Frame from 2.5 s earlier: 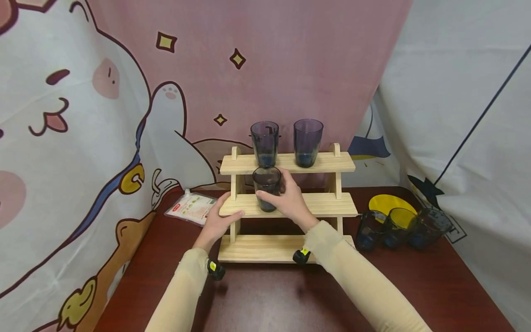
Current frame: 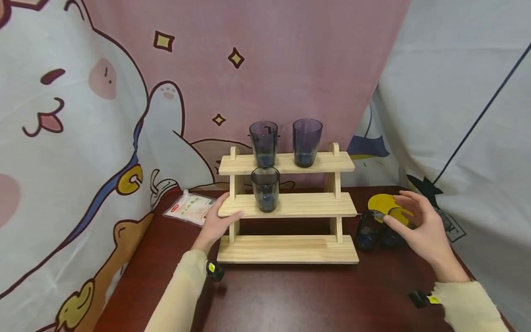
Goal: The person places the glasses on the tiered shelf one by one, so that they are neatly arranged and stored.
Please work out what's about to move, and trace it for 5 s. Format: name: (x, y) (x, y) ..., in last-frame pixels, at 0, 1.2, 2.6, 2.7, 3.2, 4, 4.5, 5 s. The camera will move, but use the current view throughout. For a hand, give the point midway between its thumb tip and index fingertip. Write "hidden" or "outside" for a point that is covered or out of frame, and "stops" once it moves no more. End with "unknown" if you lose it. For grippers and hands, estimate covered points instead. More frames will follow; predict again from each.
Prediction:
dark gray translucent glass: hidden (430, 228) (432, 230) (433, 231) (443, 237) (454, 229) (417, 211) (380, 204)
right hand: (398, 204) (444, 215) (442, 223) (443, 223) (456, 229) (465, 216) (428, 197) (387, 191)

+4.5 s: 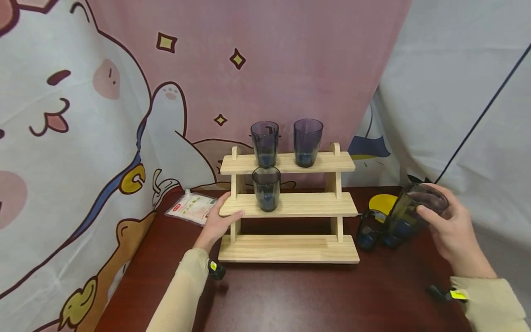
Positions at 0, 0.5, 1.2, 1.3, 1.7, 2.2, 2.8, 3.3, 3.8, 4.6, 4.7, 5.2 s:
dark gray translucent glass: (417, 210) (380, 203) (344, 198) (341, 198) (330, 194) (321, 191) (313, 187) stops
right hand: (427, 197) (387, 191) (349, 187) (346, 186) (335, 182) (326, 177) (317, 174) (315, 174) (315, 175) (320, 181) (323, 182) (346, 189)

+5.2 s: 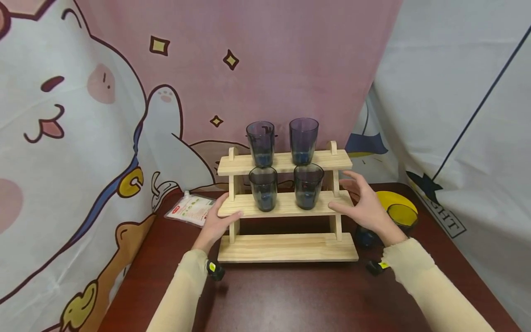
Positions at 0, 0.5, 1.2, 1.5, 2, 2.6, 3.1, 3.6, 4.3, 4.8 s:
dark gray translucent glass: (401, 220) (401, 220) (401, 220) (395, 224) (396, 224) (395, 224) (397, 226) (401, 229) (406, 230) (376, 228)
right hand: (343, 187) (387, 191) (409, 209) (407, 214) (404, 215) (405, 215) (406, 217) (414, 218) (425, 215) (399, 215)

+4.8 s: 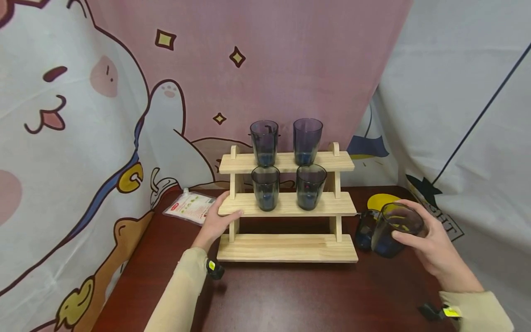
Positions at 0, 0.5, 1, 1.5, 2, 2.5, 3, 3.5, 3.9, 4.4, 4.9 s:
dark gray translucent glass: (396, 230) (362, 230) (334, 233) (311, 237) (292, 235) (281, 234) (276, 234) (270, 234) stops
right hand: (401, 218) (364, 220) (336, 225) (312, 231) (293, 229) (282, 229) (275, 228) (269, 228) (269, 228) (267, 228) (283, 229)

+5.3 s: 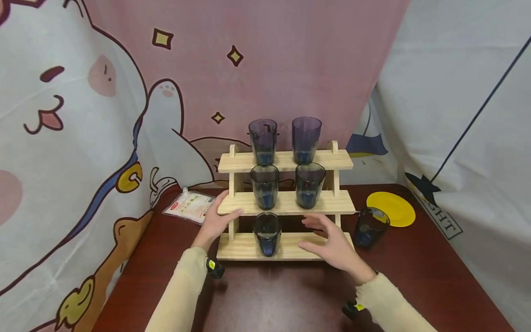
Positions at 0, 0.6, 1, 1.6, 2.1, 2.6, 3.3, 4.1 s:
right hand: (308, 229) (354, 218) (376, 215) (384, 216) (381, 218) stops

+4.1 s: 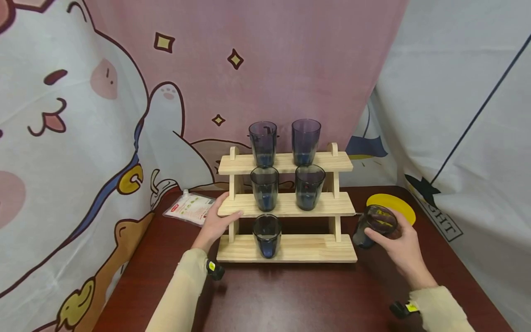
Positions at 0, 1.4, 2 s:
dark gray translucent glass: (374, 227) (319, 234) (312, 234)
right hand: (380, 219) (321, 227) (314, 229)

